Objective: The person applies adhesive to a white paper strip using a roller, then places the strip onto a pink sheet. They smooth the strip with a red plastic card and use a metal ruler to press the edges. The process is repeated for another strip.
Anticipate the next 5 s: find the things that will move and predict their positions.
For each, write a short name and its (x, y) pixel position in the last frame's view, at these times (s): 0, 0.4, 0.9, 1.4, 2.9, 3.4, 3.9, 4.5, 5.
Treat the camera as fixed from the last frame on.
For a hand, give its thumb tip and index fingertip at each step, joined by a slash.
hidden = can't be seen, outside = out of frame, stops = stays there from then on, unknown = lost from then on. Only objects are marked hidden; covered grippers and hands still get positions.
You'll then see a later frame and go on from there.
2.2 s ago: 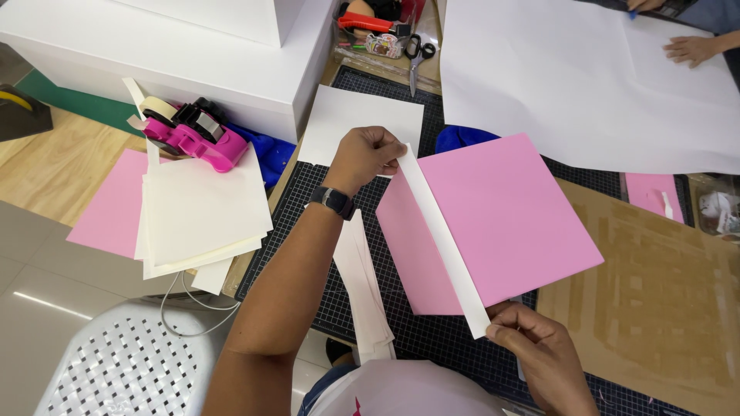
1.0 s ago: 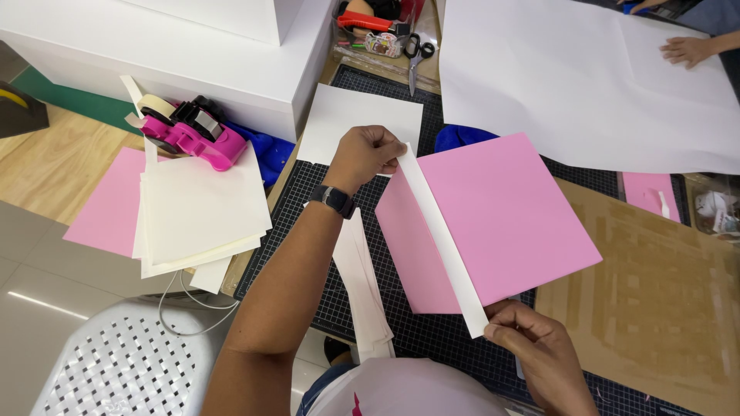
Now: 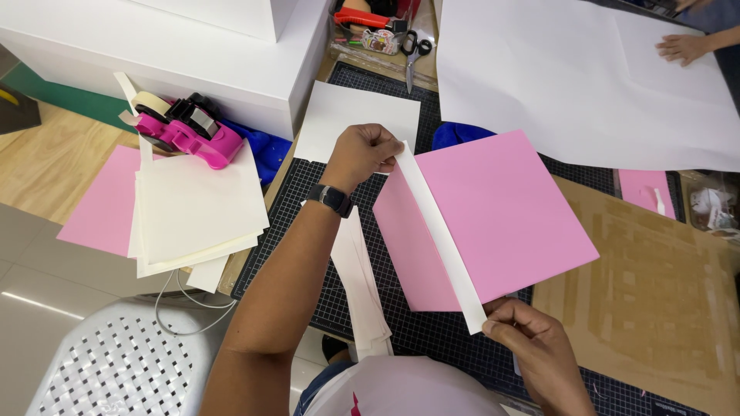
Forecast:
left hand: (403, 145)/(396, 153) (402, 145)/(393, 154) (401, 144)/(395, 153) (442, 277)/(453, 266) (439, 269)/(455, 272) (438, 270)/(455, 274) (418, 216)/(431, 216) (415, 211)/(430, 213) (413, 212)/(428, 214)
right hand: (485, 327)/(487, 333) (483, 326)/(486, 332) (483, 326)/(485, 332) (483, 326)/(483, 334) (481, 323)/(485, 336) (481, 322)/(483, 336) (484, 312)/(477, 323) (473, 318)/(473, 329) (473, 317)/(472, 329)

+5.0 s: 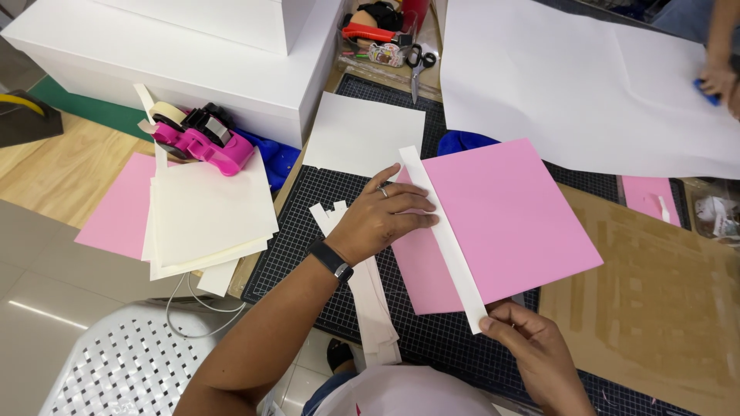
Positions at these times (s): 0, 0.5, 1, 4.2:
white paper strip: (445, 240) (445, 239) (448, 242) (434, 288)
pink box: (494, 225) (494, 225) (494, 225) (463, 222)
left hand: (423, 215)/(438, 217) (426, 216)/(437, 219) (431, 234)/(456, 229) (403, 298)/(440, 256)
right hand: (482, 319)/(482, 331) (483, 319)/(482, 330) (483, 320)/(481, 330) outside/(720, 412)

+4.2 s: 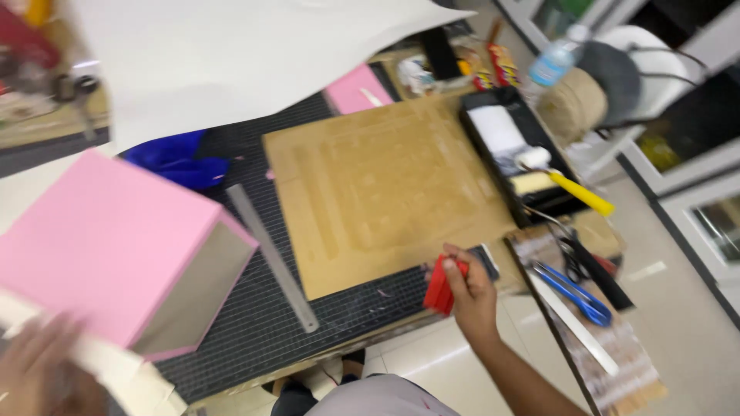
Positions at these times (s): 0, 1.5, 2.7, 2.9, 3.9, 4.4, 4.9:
white paper strip: (87, 352) outside outside stops
pink box: (116, 254) outside (90, 262) (93, 262) (98, 254) (93, 259) (91, 259)
red plastic card: (444, 285) outside outside outside (33, 358) outside (54, 371)
left hand: (79, 378)/(92, 310) (30, 400)/(32, 364) outside outside outside outside outside
right hand: (448, 264)/(445, 253) outside outside outside (31, 349)/(23, 342) (18, 328)/outside (61, 359)/(33, 363)

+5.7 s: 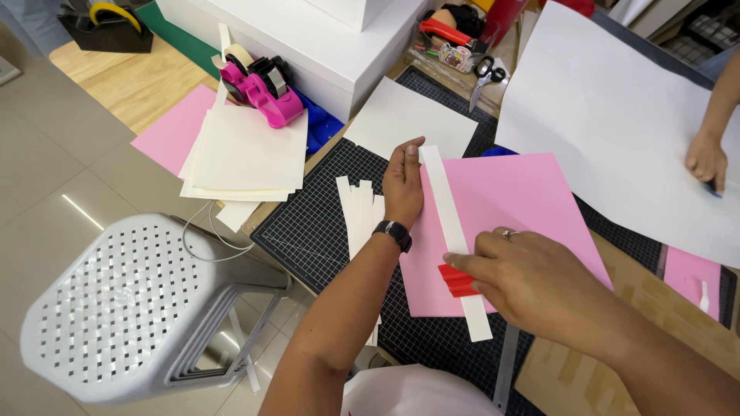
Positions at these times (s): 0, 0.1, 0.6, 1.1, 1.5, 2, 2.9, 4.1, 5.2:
red plastic card: (461, 281) (455, 267) (425, 145) (490, 210) (448, 160) (464, 230) (460, 231) (449, 152) (461, 226)
left hand: (411, 148)/(424, 142) (411, 148)/(424, 142) (404, 150)/(414, 140) (432, 174)/(415, 137) (408, 154)/(410, 133) (410, 153)/(410, 135) stops
right hand: (476, 282)/(446, 263) (470, 265)/(442, 246) (430, 151)/(420, 133) (474, 222)/(474, 190) (446, 169)/(445, 141) (466, 237)/(460, 217) (470, 240)/(460, 224) (454, 158)/(452, 142) (475, 225)/(467, 216)

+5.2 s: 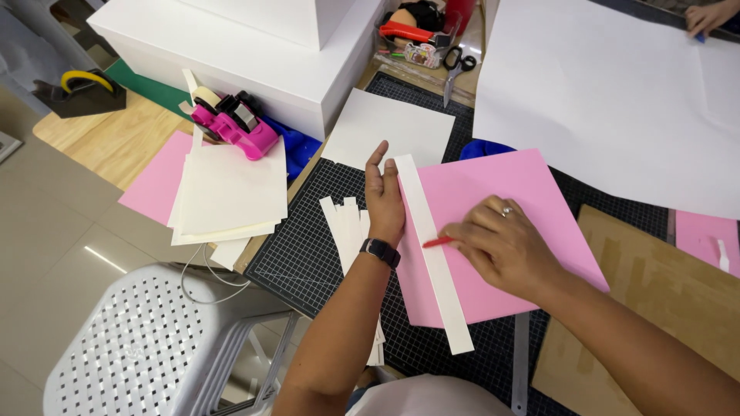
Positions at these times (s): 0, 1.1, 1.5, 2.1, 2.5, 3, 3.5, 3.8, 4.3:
red plastic card: (439, 242) (436, 229) (431, 228) (425, 190) (446, 201) (435, 172) (428, 169) (451, 277) (459, 316)
right hand: (453, 238)/(444, 230) (453, 230)/(445, 229) (450, 227)/(441, 225) (439, 192)/(431, 183) (445, 200)/(438, 183) (434, 174)/(428, 153) (430, 180)/(420, 155) (465, 282)/(445, 257) (477, 310)/(451, 291)

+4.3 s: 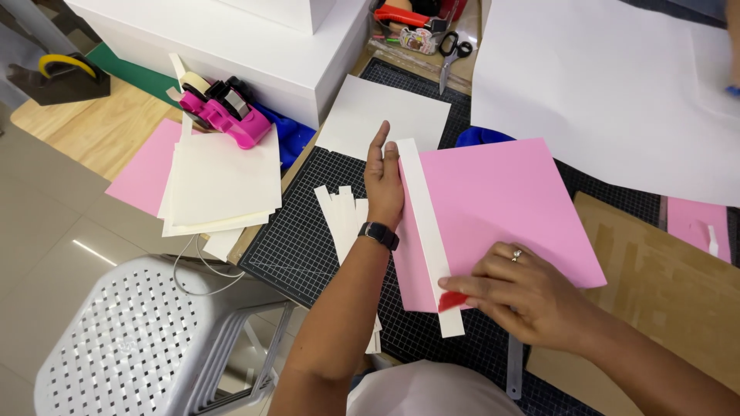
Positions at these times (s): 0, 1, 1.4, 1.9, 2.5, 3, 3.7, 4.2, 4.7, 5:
red plastic card: (454, 300) (443, 297) (426, 208) (442, 170) (440, 143) (479, 281) (445, 224) (444, 278) (479, 287) (480, 279)
right hand: (472, 295)/(446, 276) (469, 290)/(435, 289) (439, 215)/(431, 202) (444, 185)/(436, 157) (440, 154)/(437, 123) (482, 283)/(467, 259) (442, 221)/(430, 199) (459, 283)/(440, 263) (482, 290)/(470, 270) (483, 287)/(469, 265)

